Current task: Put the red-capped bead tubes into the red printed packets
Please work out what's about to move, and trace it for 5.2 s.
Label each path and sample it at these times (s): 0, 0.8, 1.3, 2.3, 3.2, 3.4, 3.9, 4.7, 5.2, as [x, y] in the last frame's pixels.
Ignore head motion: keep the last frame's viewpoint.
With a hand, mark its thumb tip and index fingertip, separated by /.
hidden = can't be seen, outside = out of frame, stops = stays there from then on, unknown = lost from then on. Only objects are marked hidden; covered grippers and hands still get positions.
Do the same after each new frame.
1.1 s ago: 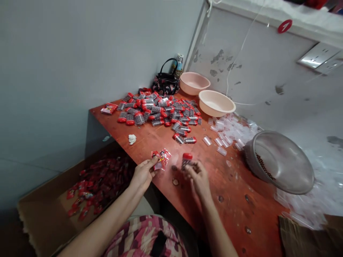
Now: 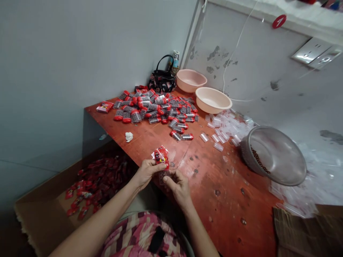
red-capped bead tube: [164, 172] [162, 173] [164, 171] [165, 164] [141, 165] [98, 157] hidden hidden hidden
red printed packet: [162, 159] [161, 158] [162, 157] [164, 160] [139, 161] [96, 157] hidden hidden hidden
red-capped bead tube: [176, 136] [176, 136] [176, 136] [176, 136] [176, 136] [176, 136] [176, 136] [175, 135] [169, 160]
red printed packet: hidden hidden hidden hidden hidden hidden [160, 156] [156, 160] [149, 152]
left hand: [166, 166]/[169, 164] [164, 166]/[168, 165] [165, 165]/[169, 165] [165, 171]/[167, 172] [141, 171]/[146, 170] [119, 165]/[126, 159] [158, 155]/[161, 151] [157, 160]/[157, 164] [149, 152]/[148, 152]
right hand: [166, 178]/[167, 177] [165, 177]/[164, 175] [167, 174]/[166, 174] [168, 175]/[168, 173] [150, 171]/[154, 171] [159, 169]/[161, 171] [170, 166]/[170, 170] [170, 141]/[174, 138] [173, 161]/[169, 164]

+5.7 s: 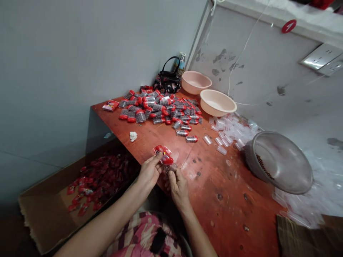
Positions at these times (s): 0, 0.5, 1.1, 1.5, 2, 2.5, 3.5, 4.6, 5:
red-capped bead tube: [168, 167] [169, 165] [165, 161] [143, 156] hidden hidden hidden hidden hidden
red printed packet: [161, 154] [166, 154] [162, 153] [141, 154] hidden hidden hidden hidden hidden
red-capped bead tube: [191, 139] [191, 139] [191, 139] [191, 139] [191, 139] [191, 139] [175, 158] [169, 168] [166, 163]
red printed packet: hidden hidden hidden hidden [164, 156] [166, 158] [154, 155] [166, 155] [164, 153]
left hand: [162, 154]/[162, 155] [169, 160]/[170, 161] [166, 161]/[168, 164] [143, 162]/[149, 163] [164, 157]/[166, 151] [163, 160]/[164, 152] [153, 153]/[152, 154] [170, 164]/[171, 166] [168, 161]/[169, 165]
right hand: [171, 172]/[167, 173] [171, 173]/[168, 170] [172, 171]/[172, 166] [162, 166]/[163, 167] [174, 166]/[172, 170] [172, 154]/[175, 149] [177, 161]/[176, 159] [169, 173]/[171, 171] [169, 173]/[172, 166]

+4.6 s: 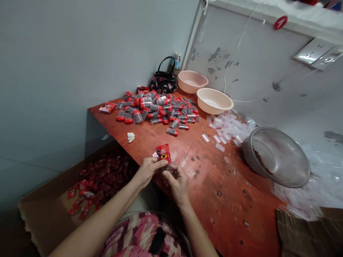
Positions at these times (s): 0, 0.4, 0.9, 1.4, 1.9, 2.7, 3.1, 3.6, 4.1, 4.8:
red-capped bead tube: [167, 166] [163, 162] [108, 152] hidden hidden hidden hidden hidden hidden hidden
red printed packet: [163, 154] [161, 152] [106, 153] hidden hidden hidden hidden hidden hidden hidden
red-capped bead tube: [172, 132] [172, 132] [172, 132] [172, 132] [172, 132] [176, 144] [164, 156] [156, 165] [158, 163] [159, 162]
red printed packet: hidden hidden hidden [161, 156] [160, 164] [149, 155] [144, 154] [150, 152] [155, 152] [156, 152]
left hand: [167, 162]/[168, 165] [164, 160]/[166, 164] [126, 157]/[135, 154] [161, 155]/[163, 152] [158, 160]/[160, 161] [147, 154]/[147, 155] [142, 152]/[141, 152] [150, 151]/[150, 153] [158, 158]/[159, 160] [161, 162]/[161, 165]
right hand: [166, 172]/[169, 170] [166, 171]/[169, 165] [167, 164]/[169, 163] [171, 160]/[170, 161] [163, 157]/[162, 151] [179, 143]/[184, 141] [166, 156]/[166, 156] [158, 170]/[159, 171] [160, 170]/[162, 169] [160, 170]/[162, 169]

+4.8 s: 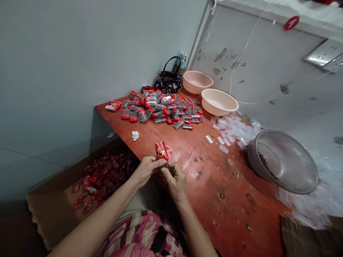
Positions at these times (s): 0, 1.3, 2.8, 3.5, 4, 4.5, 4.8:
red-capped bead tube: [188, 127] [188, 127] [188, 127] [188, 127] [186, 122] [178, 143] [169, 163]
red printed packet: hidden hidden [165, 156] [167, 156] [159, 152] [153, 150] [160, 151]
left hand: [165, 162]/[166, 164] [161, 160]/[164, 164] [163, 155]/[167, 149] [165, 154]/[167, 151] [159, 152]/[158, 157] [152, 146]/[153, 147] [159, 147]/[159, 148]
right hand: [165, 169]/[166, 168] [164, 173]/[164, 168] [174, 161]/[173, 165] [170, 152]/[172, 145] [185, 120]/[190, 123] unknown

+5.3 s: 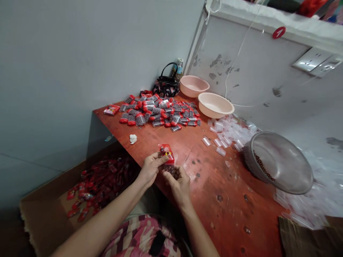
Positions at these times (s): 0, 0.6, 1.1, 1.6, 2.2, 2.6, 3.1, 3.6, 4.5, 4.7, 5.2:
red-capped bead tube: [170, 168] [169, 164] [169, 164] [165, 161] [158, 162] [133, 165] hidden hidden hidden hidden hidden
red printed packet: [166, 153] [167, 153] [165, 155] [162, 152] [157, 158] [132, 163] hidden hidden hidden hidden hidden
red-capped bead tube: [176, 128] [176, 128] [176, 128] [176, 128] [176, 128] [176, 128] [176, 128] [176, 128] [176, 126] [177, 131] [161, 166]
red printed packet: hidden hidden hidden hidden hidden hidden [163, 158] [166, 157] [149, 155] [145, 151] [153, 153]
left hand: [168, 157]/[168, 156] [169, 161]/[170, 162] [168, 164]/[172, 166] [166, 161]/[165, 162] [160, 167]/[163, 171] [131, 169]/[138, 168] [162, 159]/[164, 151] [162, 157]/[165, 151] [151, 154]/[149, 159] [145, 150]/[145, 151] [155, 151]/[154, 153]
right hand: [167, 174]/[170, 168] [166, 170]/[168, 169] [165, 172]/[167, 174] [168, 170]/[169, 166] [162, 171]/[166, 170] [139, 175]/[146, 170] [167, 166]/[168, 172] [169, 153]/[173, 149] [172, 126]/[175, 127] [173, 131]/[174, 132] [160, 169]/[160, 170]

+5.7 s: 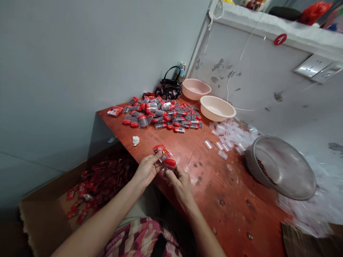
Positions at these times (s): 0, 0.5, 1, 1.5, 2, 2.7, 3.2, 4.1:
red printed packet: [160, 153] [159, 153] [166, 154] [167, 155] [164, 154] hidden hidden hidden
red printed packet: hidden hidden hidden hidden hidden [163, 161] [164, 162] [155, 158]
left hand: [162, 153]/[162, 155] [161, 154]/[162, 155] [168, 157]/[169, 161] [171, 164]/[172, 167] [168, 161]/[169, 164] [153, 165]/[153, 158] [162, 158]/[166, 154] [154, 158]/[155, 162]
right hand: [169, 171]/[168, 173] [169, 171]/[168, 172] [169, 172]/[167, 172] [169, 172]/[168, 175] [172, 172]/[172, 167] [174, 163]/[175, 167] [174, 159]/[175, 157] [181, 133]/[178, 126]

